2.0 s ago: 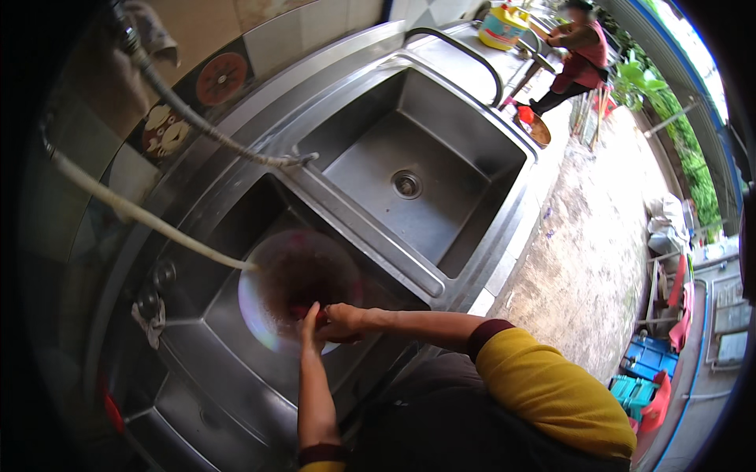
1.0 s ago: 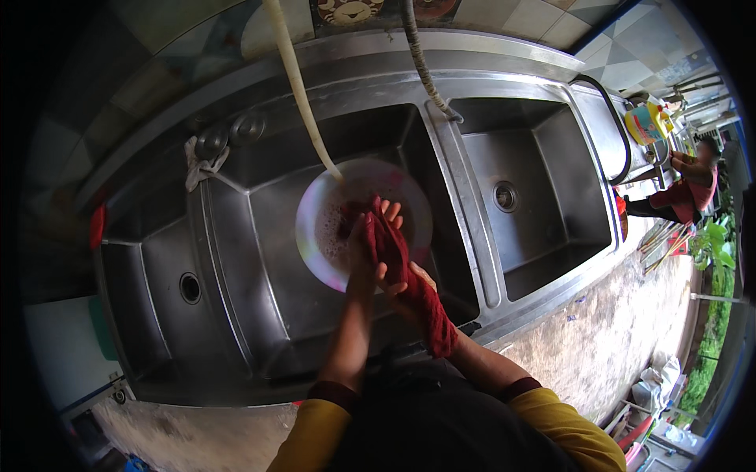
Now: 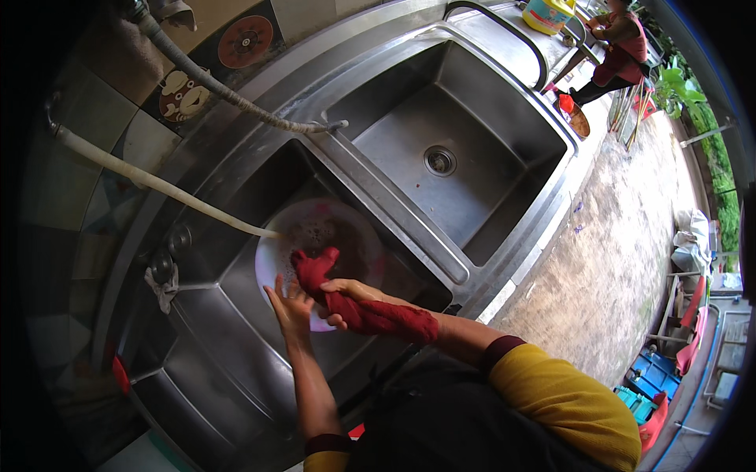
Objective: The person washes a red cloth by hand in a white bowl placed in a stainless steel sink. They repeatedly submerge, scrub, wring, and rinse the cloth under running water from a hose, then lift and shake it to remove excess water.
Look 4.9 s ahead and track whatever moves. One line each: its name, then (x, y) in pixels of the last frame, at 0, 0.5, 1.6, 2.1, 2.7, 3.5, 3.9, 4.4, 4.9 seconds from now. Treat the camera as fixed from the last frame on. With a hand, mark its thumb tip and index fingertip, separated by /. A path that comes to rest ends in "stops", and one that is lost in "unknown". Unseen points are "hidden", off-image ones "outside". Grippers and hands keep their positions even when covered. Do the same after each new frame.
red cloth: (359, 309) (333, 323) (362, 317) (319, 323) (312, 344) (455, 229) (454, 232) (453, 235) (453, 239)
left hand: (276, 279)/(283, 264) (255, 272)/(266, 270) (378, 323)/(373, 312) (282, 302)/(284, 295) (291, 285)/(292, 281) (312, 274)/(299, 263) (338, 233)/(334, 230) (309, 299)/(290, 288) (283, 318)/(277, 307)
right hand: (320, 287)/(313, 298) (305, 299)/(288, 306) (346, 308)/(346, 312) (311, 356)/(305, 337) (322, 389)/(308, 383) (433, 263)/(431, 223) (431, 262)/(430, 227) (425, 262)/(425, 225) (421, 260)/(422, 226)

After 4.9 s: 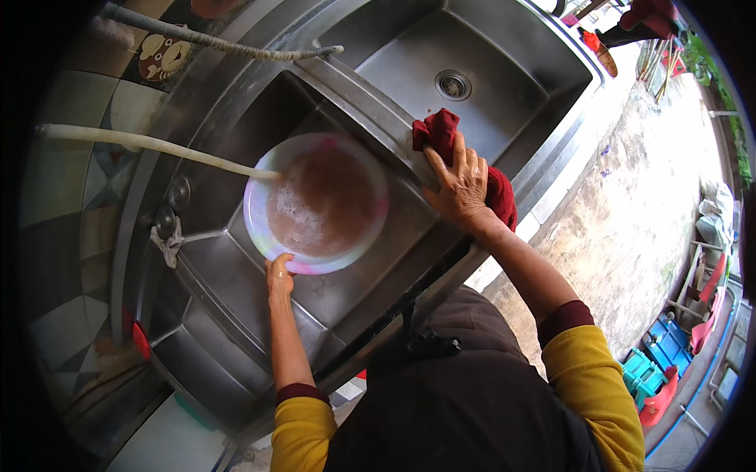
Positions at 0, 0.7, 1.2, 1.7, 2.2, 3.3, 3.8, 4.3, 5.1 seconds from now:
red cloth: (465, 163) (463, 162) (461, 160) (466, 163) (466, 160) (421, 155) (310, 155) (320, 178) (320, 178)
white plastic bowl: (315, 203) (272, 268) (247, 274) (319, 221) (347, 204) (328, 202) stops
cream corrugated hose: (159, 145) (159, 145) (159, 145) (159, 145) (159, 145) (146, 178) (167, 173) (174, 173) (192, 166)
left hand: (291, 258)/(285, 247) (246, 313)/(223, 290) (238, 338)/(210, 325) (309, 283)/(305, 274) (334, 261)/(334, 255) (250, 214)/(246, 212) (284, 219)/(286, 216) (290, 209)/(293, 206) (340, 204)/(342, 209)
right hand: (431, 186)/(428, 148) (426, 184)/(424, 146) (426, 181)/(424, 145) (427, 180)/(430, 148) (434, 181)/(434, 147) (412, 171)/(396, 156) (328, 173)/(313, 159) (321, 212)/(320, 215) (294, 265)/(300, 265)

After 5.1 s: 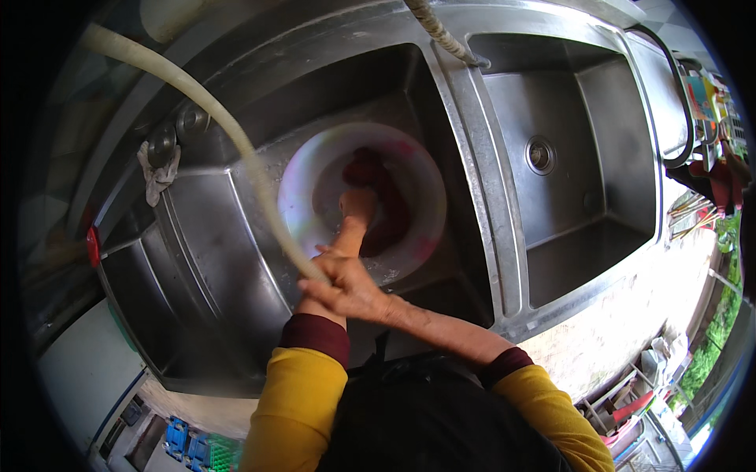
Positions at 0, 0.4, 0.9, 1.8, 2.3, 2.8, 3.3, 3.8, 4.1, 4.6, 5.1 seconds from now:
cream corrugated hose: (236, 136) (252, 93) (204, 151) (218, 167) (223, 144) (217, 139) (246, 152) (170, 197) (289, 140) (251, 123) (192, 138)
left hand: (366, 200)/(365, 206) (352, 215)/(350, 213) (341, 211)/(336, 206) (336, 212)/(333, 209) (379, 218)/(375, 213) (362, 202)/(374, 202) (359, 205)/(370, 203) (372, 226)/(380, 220) (416, 209)/(412, 215) (386, 184)/(381, 184) (345, 190)/(349, 182)
right hand: (310, 285)/(314, 282) (335, 228)/(335, 229) (309, 259)/(317, 249) (305, 296)/(309, 288) (349, 247)/(352, 242) (308, 244)/(300, 246) (362, 194)/(351, 202) (358, 208)/(363, 209) (356, 201)/(359, 198) (379, 178)/(370, 183) (360, 198)/(354, 189)

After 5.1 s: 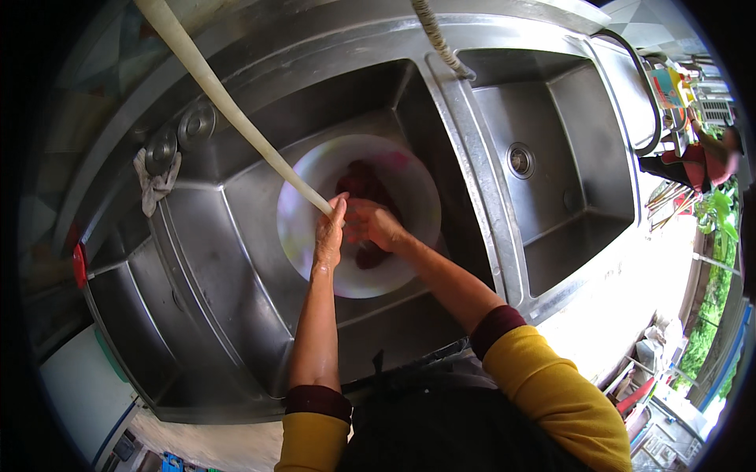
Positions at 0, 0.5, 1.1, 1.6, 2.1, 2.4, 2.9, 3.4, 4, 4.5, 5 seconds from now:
red cloth: (373, 196) (372, 207) (356, 226) (364, 236) (375, 249) (370, 257) (361, 319) (342, 236) (355, 210) (350, 210) (343, 229)
cream corrugated hose: (233, 113) (231, 62) stops
left hand: (343, 201)/(344, 195) (343, 208)/(321, 202) (358, 233)/(336, 204) (287, 262)/(277, 248) (383, 228)/(369, 187) (356, 230)/(361, 217) (134, 287)/(118, 245) (176, 240)/(159, 202) (354, 233)/(352, 206) (319, 208)/(313, 202) (317, 231)/(344, 225)
right hand: (356, 211)/(349, 203) (377, 229)/(381, 196) (350, 228)/(355, 197) (441, 178)/(429, 169) (396, 228)/(373, 200) (400, 257)/(376, 214) (555, 201)/(539, 140) (495, 140)/(463, 96) (372, 225)/(359, 205) (366, 189)/(370, 165) (353, 241)/(344, 218)

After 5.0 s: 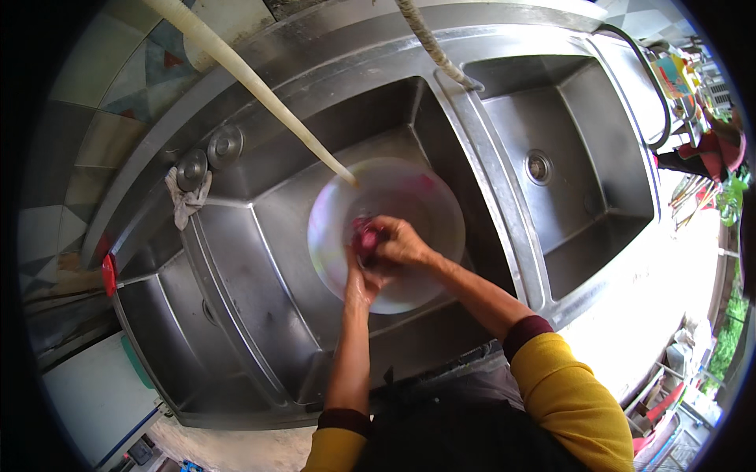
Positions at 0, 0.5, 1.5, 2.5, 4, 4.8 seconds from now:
red cloth: (369, 242) (360, 250) (372, 234) (372, 254) (337, 240) (370, 236)
left hand: (344, 245)/(369, 238) (335, 246)/(355, 242) (345, 242)/(347, 246) (332, 240)/(338, 237) (334, 235)/(348, 220) (377, 260)/(364, 233)
right hand: (378, 253)/(369, 232) (340, 296)/(341, 281) (385, 241)/(385, 220) (384, 211)/(394, 189) (339, 234)/(346, 232) (396, 241)/(392, 221)

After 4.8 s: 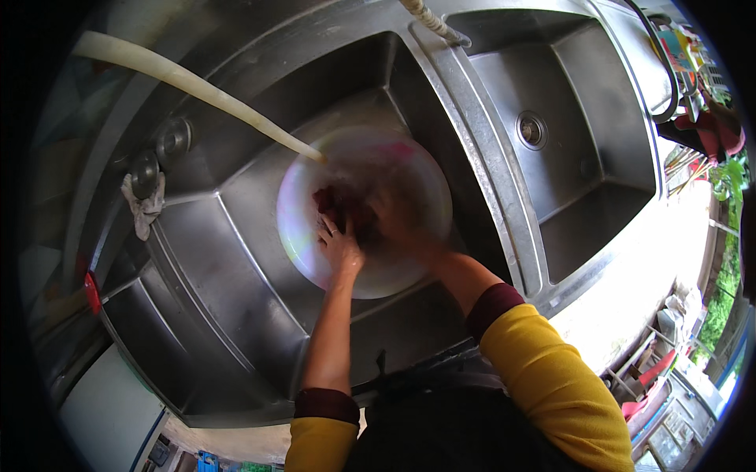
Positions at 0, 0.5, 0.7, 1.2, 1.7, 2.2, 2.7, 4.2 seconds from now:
red cloth: (347, 212) (327, 229) (323, 227) (365, 230) (388, 244) outside (362, 195) (347, 226)
left hand: (357, 237)/(341, 209) (291, 230)/(322, 209) (302, 222)/(326, 202) (348, 250)/(321, 229) (258, 275)/(261, 254) unknown
right hand: (377, 216)/(370, 194) (310, 295)/(312, 281) (311, 250)/(323, 239) (379, 189)/(385, 189) (441, 241)/(384, 221) unknown

